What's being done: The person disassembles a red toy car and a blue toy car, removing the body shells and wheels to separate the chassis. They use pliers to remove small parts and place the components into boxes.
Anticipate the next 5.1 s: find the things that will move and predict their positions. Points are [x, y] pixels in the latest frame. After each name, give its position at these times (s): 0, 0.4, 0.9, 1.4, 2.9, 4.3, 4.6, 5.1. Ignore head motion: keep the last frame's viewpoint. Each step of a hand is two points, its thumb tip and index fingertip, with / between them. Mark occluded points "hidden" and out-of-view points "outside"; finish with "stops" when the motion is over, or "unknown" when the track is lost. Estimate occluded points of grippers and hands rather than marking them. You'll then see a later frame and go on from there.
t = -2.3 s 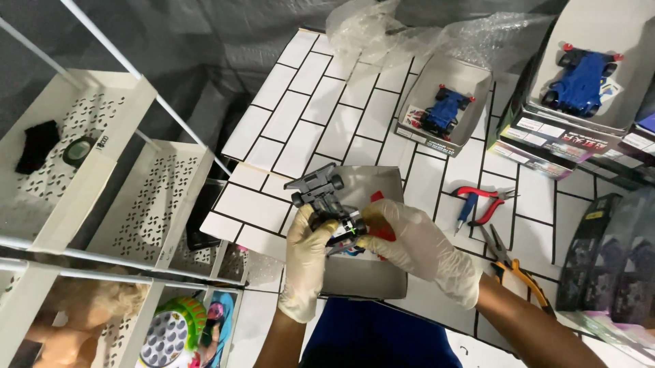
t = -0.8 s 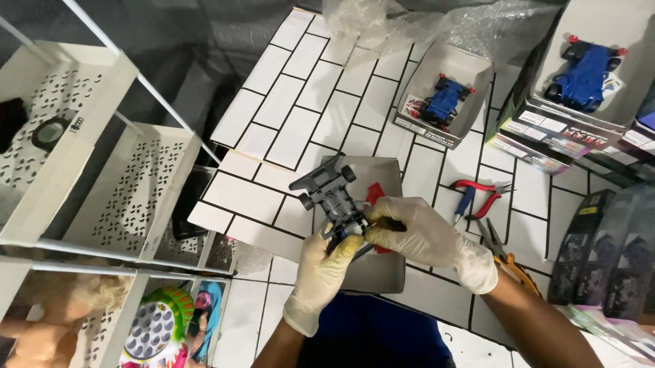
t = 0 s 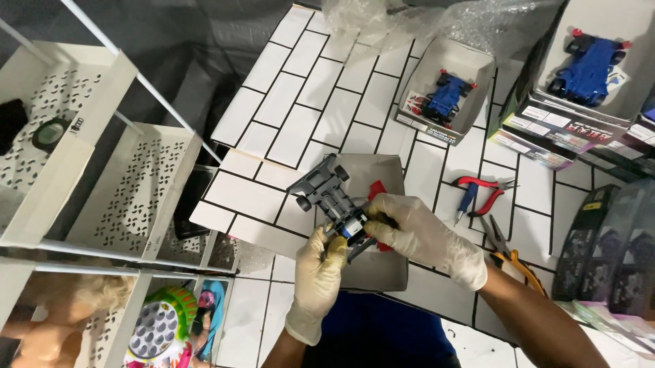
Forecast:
black toy car chassis: [336, 204] [352, 189] [341, 198] [343, 198] stops
small silver motor: [351, 226] [366, 212] hidden hidden [365, 202] stops
small black wheel: [327, 237] [324, 241] [319, 245] [314, 250] [330, 266] [332, 262] [340, 254] [341, 259]
small black wheel: hidden hidden hidden hidden [355, 242] [351, 278] stops
small black wheel: [304, 202] [323, 181] hidden hidden [323, 199] stops
left hand: [342, 237]/[345, 228] [319, 249]/[331, 221] [323, 250]/[334, 232] [325, 259]/[337, 233] [354, 251]/[347, 248] [348, 263]/[348, 238] [353, 255]/[342, 216] [356, 267]/[350, 251]
right hand: [368, 227]/[369, 223] [383, 209]/[385, 215] [374, 213]/[380, 201] [378, 214]/[381, 201] [358, 243]/[348, 233] [389, 242]/[359, 231] [366, 239]/[352, 238] [377, 247]/[365, 252]

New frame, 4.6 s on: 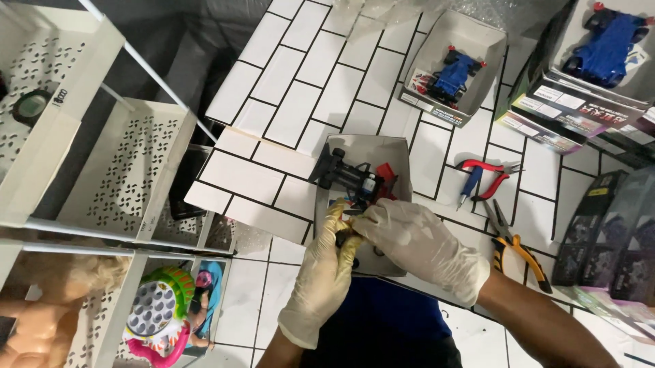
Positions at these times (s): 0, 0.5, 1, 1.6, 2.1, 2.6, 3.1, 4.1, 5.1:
black toy car chassis: [347, 176] [347, 176] [347, 176] [347, 176] [347, 176] [347, 176] [346, 173] [326, 193] [331, 192]
small silver motor: [368, 185] [368, 185] [368, 185] [368, 185] [368, 185] [368, 185] [368, 183] [356, 195] [364, 197]
small black wheel: [342, 237] [344, 243] [328, 242] [343, 230] [350, 225] [361, 229] [357, 252] stops
small black wheel: [324, 181] [324, 181] [324, 181] [324, 181] [324, 181] [324, 181] [319, 194] [309, 220] [299, 209]
left hand: [355, 239]/[344, 198] [358, 251]/[352, 235] [346, 252]/[325, 231] [344, 240]/[341, 234] [348, 237]/[348, 230] [366, 239]/[363, 238] [348, 225]/[341, 218] [348, 205]/[340, 190] [351, 212]/[341, 207]
right hand: [369, 223]/[355, 221] [380, 231]/[367, 235] [398, 228]/[369, 213] [355, 235]/[350, 218] [359, 224]/[357, 215] [378, 231]/[366, 219] [375, 209]/[377, 181] [351, 215]/[355, 174] [354, 206]/[377, 193]

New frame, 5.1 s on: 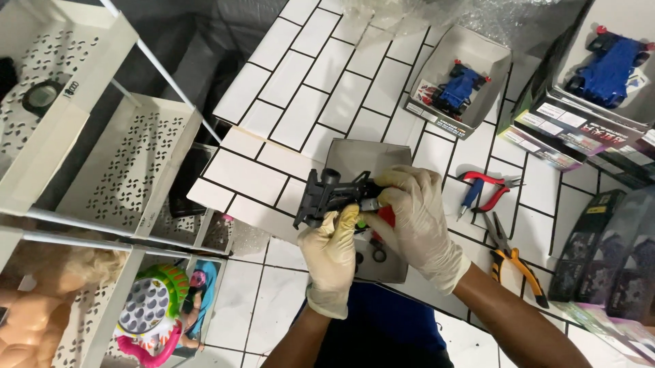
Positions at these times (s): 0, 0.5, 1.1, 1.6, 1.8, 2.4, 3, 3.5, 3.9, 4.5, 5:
black toy car chassis: [336, 196] [329, 187] [344, 187] [348, 188] [351, 203] [352, 191] [359, 214] [365, 208] [342, 203] [360, 183] [392, 205]
small black wheel: [302, 212] [298, 207] [321, 204] hidden hidden hidden hidden hidden hidden hidden hidden
left hand: [353, 218]/[343, 212] [345, 200]/[342, 199] [362, 205]/[351, 191] [363, 204]/[351, 192] [372, 201]/[359, 185] [367, 209]/[354, 192] [367, 212]/[366, 201] [364, 214]/[372, 194] [349, 210]/[356, 202] [367, 202]/[360, 188] [392, 215]/[382, 188]
right hand: [357, 211]/[381, 200] [393, 184]/[394, 177] [369, 201]/[377, 172] [372, 194]/[377, 167] [372, 192]/[375, 171] [373, 198]/[377, 182] [386, 208]/[383, 190] [391, 200]/[383, 183] [364, 199]/[374, 190] [385, 188]/[390, 187] [404, 191]/[399, 188]

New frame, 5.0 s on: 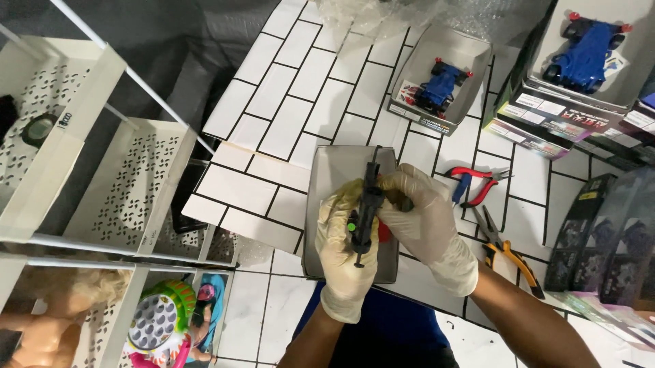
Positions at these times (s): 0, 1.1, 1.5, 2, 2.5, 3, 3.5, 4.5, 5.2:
black toy car chassis: [366, 208] [366, 213] [353, 205] [342, 193] [335, 199] stops
orange-handled long-nose pliers: [498, 245] [498, 245] [498, 245] [498, 245] [498, 245] [498, 245] [495, 242] [407, 247] [401, 245]
small silver motor: hidden hidden hidden hidden [360, 203] [342, 209] [323, 200] [350, 219] [348, 219]
small black wheel: hidden hidden hidden [326, 172] [323, 176] [320, 181] stops
left hand: [368, 218]/[357, 192] [363, 220]/[354, 195] [359, 209]/[345, 193] [339, 198]/[331, 185] [367, 213]/[351, 198] [340, 213]/[329, 201] [318, 206]/[322, 186] [353, 225]/[356, 209] [352, 225]/[358, 211]
right hand: [382, 193]/[377, 191] [373, 197]/[373, 197] [364, 190]/[370, 191] [369, 172]/[371, 171] [361, 217]/[353, 187] [358, 212]/[355, 183] [479, 276]/[513, 240] [411, 268]/[420, 263] [408, 268]/[415, 262]

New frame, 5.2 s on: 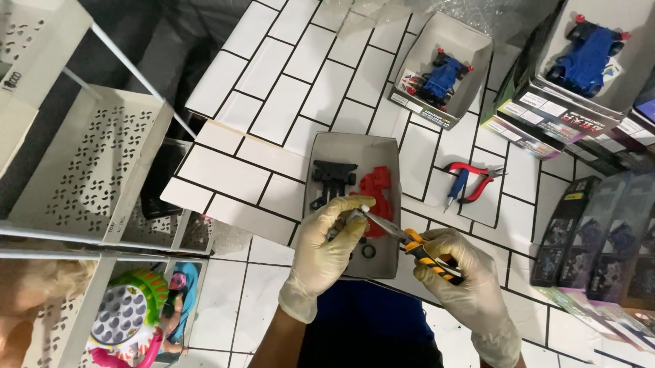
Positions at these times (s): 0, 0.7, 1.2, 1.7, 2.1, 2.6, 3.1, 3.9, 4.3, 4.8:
orange-handled long-nose pliers: [412, 242] [414, 244] [412, 245] [418, 247] [405, 243] [392, 256] [401, 253] [480, 232] [492, 235] [492, 235]
small silver motor: [359, 214] [359, 217] [359, 222] [362, 230] [349, 221] [346, 222] [351, 219] [369, 264] stops
left hand: [365, 220]/[371, 206] [369, 226]/[377, 215] [369, 225]/[381, 226] [376, 236]/[382, 232] [362, 227]/[374, 222] [356, 226]/[368, 224] [358, 220]/[370, 217] [335, 230]/[316, 211] [322, 233]/[309, 213] [321, 223]/[316, 218]
right hand: [416, 266]/[426, 260] [418, 266]/[428, 259] [417, 271]/[427, 261] [421, 268]/[433, 261] [408, 260]/[418, 252] [392, 275]/[401, 270] [403, 275]/[408, 270] [475, 257]/[489, 248] [436, 241]/[448, 222] [362, 231]/[368, 223]

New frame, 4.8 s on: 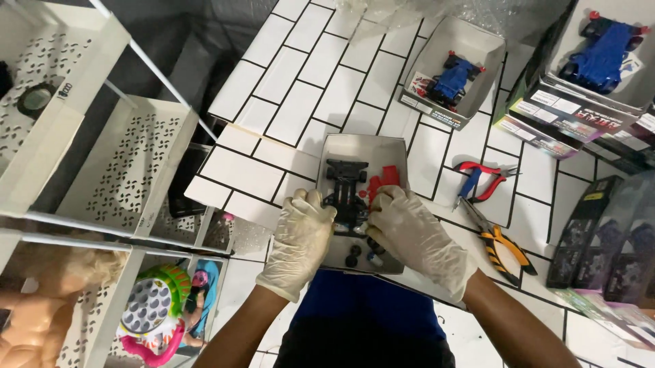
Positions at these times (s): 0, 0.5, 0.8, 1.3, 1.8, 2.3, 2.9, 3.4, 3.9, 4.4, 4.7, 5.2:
black toy car chassis: [346, 194] [347, 192] [343, 183] [346, 183] [345, 195] [350, 210] [310, 212] [369, 192] [351, 225] stops
small black wheel: [331, 173] [326, 169] [323, 167] [313, 177] [313, 186] hidden hidden hidden hidden [326, 206] [344, 211] [283, 232]
thin metal axle: hidden hidden hidden hidden hidden hidden hidden hidden [319, 184] [341, 195] [361, 185] [390, 168]
left hand: [331, 221]/[326, 216] [340, 222]/[328, 216] [330, 183]/[307, 164] [330, 171]/[328, 173] [338, 182]/[333, 183] [348, 191]/[339, 199] [295, 193]/[293, 200] [349, 174]/[342, 172] [305, 181]/[309, 185] [343, 194]/[337, 181] [362, 213]/[341, 197] [302, 234]/[294, 214]
right hand: [370, 230]/[376, 222] [363, 181]/[370, 165] [356, 176]/[361, 155] [353, 177]/[375, 149] [348, 180]/[355, 173] [348, 188]/[350, 178] [422, 144]/[409, 147] [339, 181]/[347, 173] [369, 186]/[378, 188] [357, 195]/[359, 200] [365, 204]/[365, 207] [399, 173]/[390, 167]

